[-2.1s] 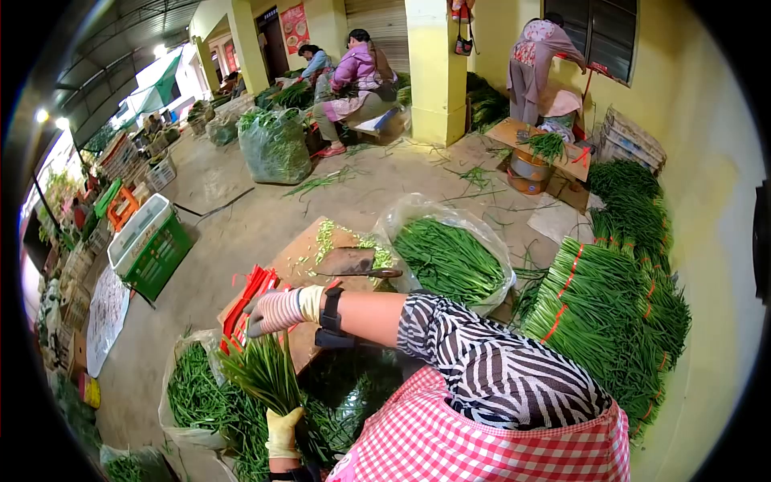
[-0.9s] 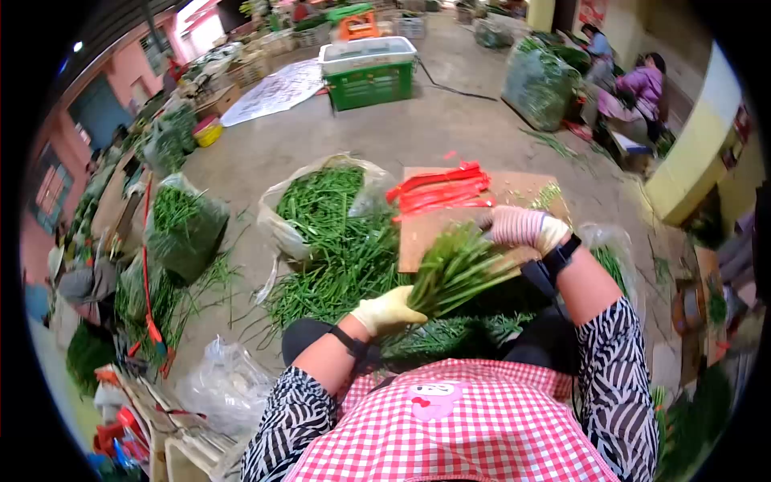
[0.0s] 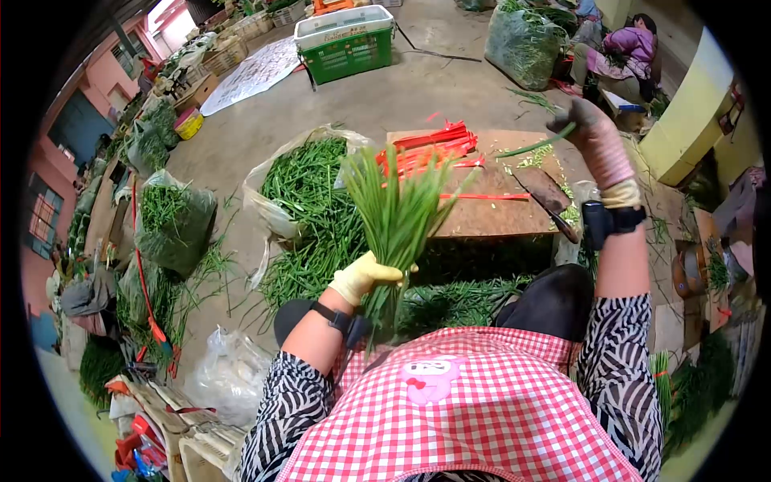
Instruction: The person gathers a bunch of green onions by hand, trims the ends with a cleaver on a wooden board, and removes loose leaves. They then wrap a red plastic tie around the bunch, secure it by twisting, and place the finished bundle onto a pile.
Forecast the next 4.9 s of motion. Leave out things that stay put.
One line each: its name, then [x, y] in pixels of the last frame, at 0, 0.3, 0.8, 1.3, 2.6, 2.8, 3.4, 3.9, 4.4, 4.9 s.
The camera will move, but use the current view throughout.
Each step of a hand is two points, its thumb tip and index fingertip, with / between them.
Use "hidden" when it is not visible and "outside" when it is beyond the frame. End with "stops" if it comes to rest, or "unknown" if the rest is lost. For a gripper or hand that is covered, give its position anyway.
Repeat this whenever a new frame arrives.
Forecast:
bunch of green onions: [395, 235] [388, 231] [452, 196] [456, 210] [484, 289] [477, 294] [336, 240] [281, 208] [304, 213] [451, 222]
left hand: [402, 275]/[414, 260] [398, 260]/[410, 247] [469, 240]/[456, 220] [437, 170]/[413, 132] [452, 203]/[466, 194] [443, 208]/[454, 203] [278, 159]/[283, 151] [174, 151]/[179, 142] [233, 113]/[246, 105] [453, 92]/[449, 85]
right hand: [578, 98]/[561, 103] [505, 212]/[499, 195] [434, 195]/[439, 186] [447, 213]/[450, 187] [418, 195]/[423, 179] [424, 215]/[424, 197] [499, 189]/[492, 189] [485, 206]/[476, 206] [440, 171]/[431, 142] [433, 180]/[428, 157]

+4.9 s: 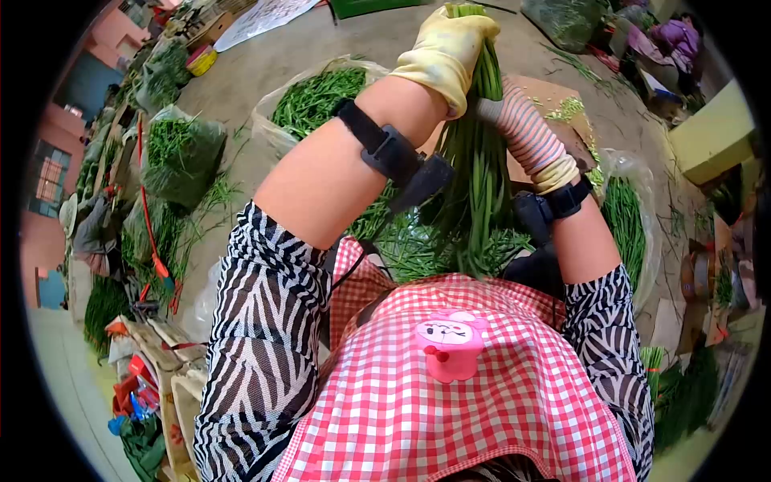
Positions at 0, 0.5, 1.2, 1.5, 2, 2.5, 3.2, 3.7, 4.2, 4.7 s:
bunch of green onions: [476, 151] [574, 182] [493, 157] [453, 162] [363, 154] [367, 175] [336, 152] [327, 146] [332, 149] [336, 142]
left hand: [490, 18]/[486, 11] [475, 102]/[470, 86] [462, 38]/[541, 58] [439, 62]/[468, 56] [298, 67]/[307, 50] [325, 96]/[337, 84] [216, 87]/[226, 73] [225, 77]/[232, 68] [236, 81]/[240, 73] [252, 73]/[254, 73]
right hand: [462, 99]/[457, 79] [609, 130]/[579, 101] [507, 135]/[455, 118] [477, 145]/[402, 137] [466, 121]/[459, 111] [392, 95]/[388, 101] [495, 189]/[491, 187] [408, 210]/[402, 191] [399, 169]/[396, 176] [405, 195]/[403, 174]

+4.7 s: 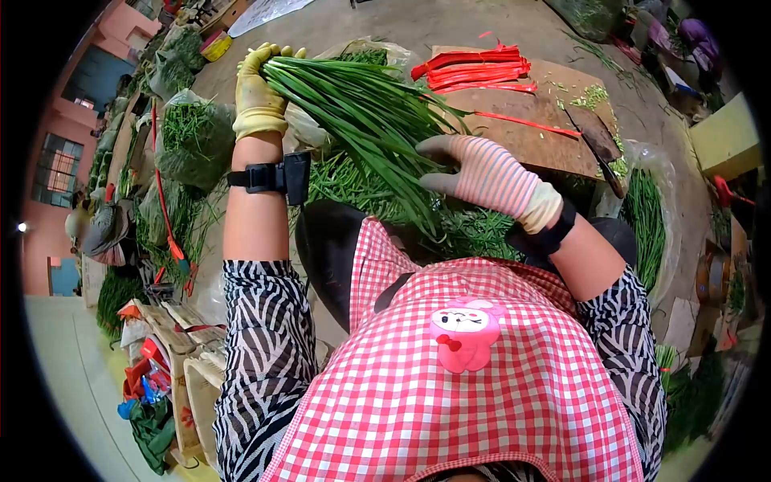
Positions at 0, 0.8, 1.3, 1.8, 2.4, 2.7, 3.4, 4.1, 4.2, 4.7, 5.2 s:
bunch of green onions: [355, 118] [369, 109] [384, 117] [368, 100] [381, 104] [368, 98] [368, 105] [370, 104] [370, 104] [365, 100] [379, 96]
left hand: [265, 49]/[268, 49] [279, 48]/[279, 48] [293, 48]/[295, 50] [250, 40]/[254, 41] [259, 40]/[262, 42] [250, 47]/[253, 49] [246, 53]/[249, 55] [249, 53]/[251, 53] [248, 52]/[251, 53] [245, 59]/[249, 58] [257, 48]/[266, 49]
right hand: [429, 173]/[427, 151] [406, 139]/[412, 148] [454, 127]/[446, 132] [495, 163]/[487, 152] [466, 127]/[466, 126] [472, 181]/[466, 169] [490, 157]/[485, 161] [496, 189]/[489, 176] [496, 208]/[489, 186] [503, 192]/[502, 196] [460, 138]/[439, 126]

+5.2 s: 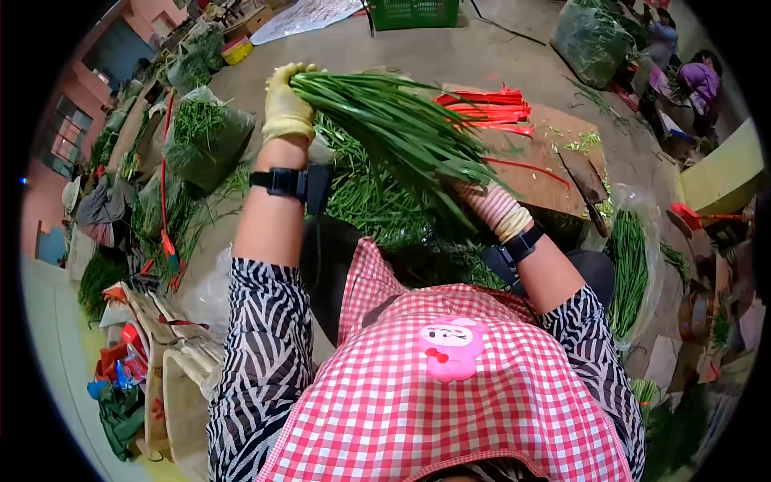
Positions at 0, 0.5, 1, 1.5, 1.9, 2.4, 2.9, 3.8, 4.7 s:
bunch of green onions: [392, 127] [404, 140] [398, 161] [399, 152] [399, 146] [399, 139] [416, 181] [369, 147] [527, 193]
left hand: [291, 63]/[298, 66] [325, 74]/[324, 68] [343, 79]/[344, 78] [321, 78]/[324, 81] [330, 76]/[331, 79] [356, 81]/[354, 81] [395, 93]/[393, 87] [270, 36]/[286, 37] [522, 98]/[534, 99]
right hand: [458, 172]/[442, 160] [433, 151]/[415, 137] [437, 123]/[430, 126] [451, 174]/[445, 164] [427, 187]/[435, 177] [402, 169]/[407, 148] [407, 142]/[424, 137] [506, 246]/[503, 247] [537, 167]/[525, 164]

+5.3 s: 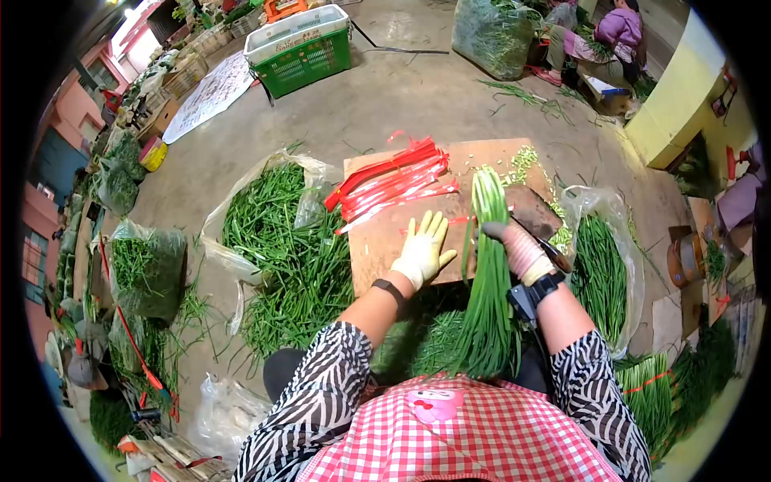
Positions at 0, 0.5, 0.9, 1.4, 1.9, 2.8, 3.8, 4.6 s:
bunch of green onions: [490, 271] [472, 266] [470, 261] [469, 257] [469, 258] [465, 249] stops
bunch of green onions: hidden hidden hidden hidden hidden hidden [595, 298] [655, 275]
left hand: [452, 251]/[444, 220] [449, 250]/[444, 222] [445, 239]/[445, 221] [427, 203]/[427, 186] [427, 208]/[427, 200] [397, 246]/[404, 223] [410, 290]/[413, 263] [502, 292]/[526, 255]
right hand: [485, 226]/[479, 223] [448, 226]/[461, 224] [451, 216]/[474, 209] [455, 217]/[473, 212] [447, 214]/[476, 197] [636, 249]/[630, 246] [593, 328]/[597, 328] [653, 325]/[650, 324]

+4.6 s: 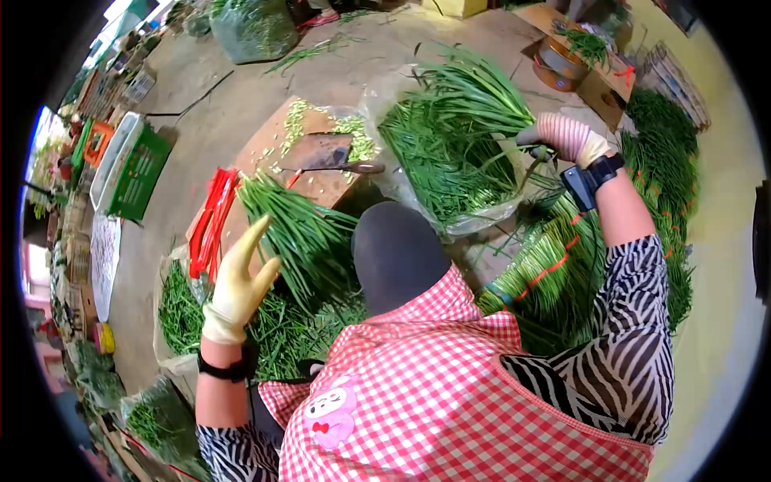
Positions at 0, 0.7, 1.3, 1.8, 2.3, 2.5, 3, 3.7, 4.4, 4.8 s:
bunch of green onions: [484, 99] [187, 357] [308, 354] [332, 336] [274, 372] [242, 393] [209, 367] [210, 375] [215, 379] [213, 368]
left hand: [277, 265]/[267, 219] [204, 373]/[156, 353] [244, 360]/[266, 343] [290, 323]/[323, 323] [247, 358]/[258, 349] [222, 384]/[222, 371] [242, 374]/[235, 349] [236, 388]/[236, 374] [235, 388]/[233, 370] [241, 380]/[238, 363]
right hand: [531, 149]/[526, 151] [161, 383]/[185, 354] [282, 380]/[287, 365] [301, 339]/[315, 335] [273, 377]/[265, 366] [220, 388]/[214, 368] [177, 364]/[170, 333] [166, 304]/[175, 307] [164, 310]/[164, 305] [189, 346]/[163, 319]

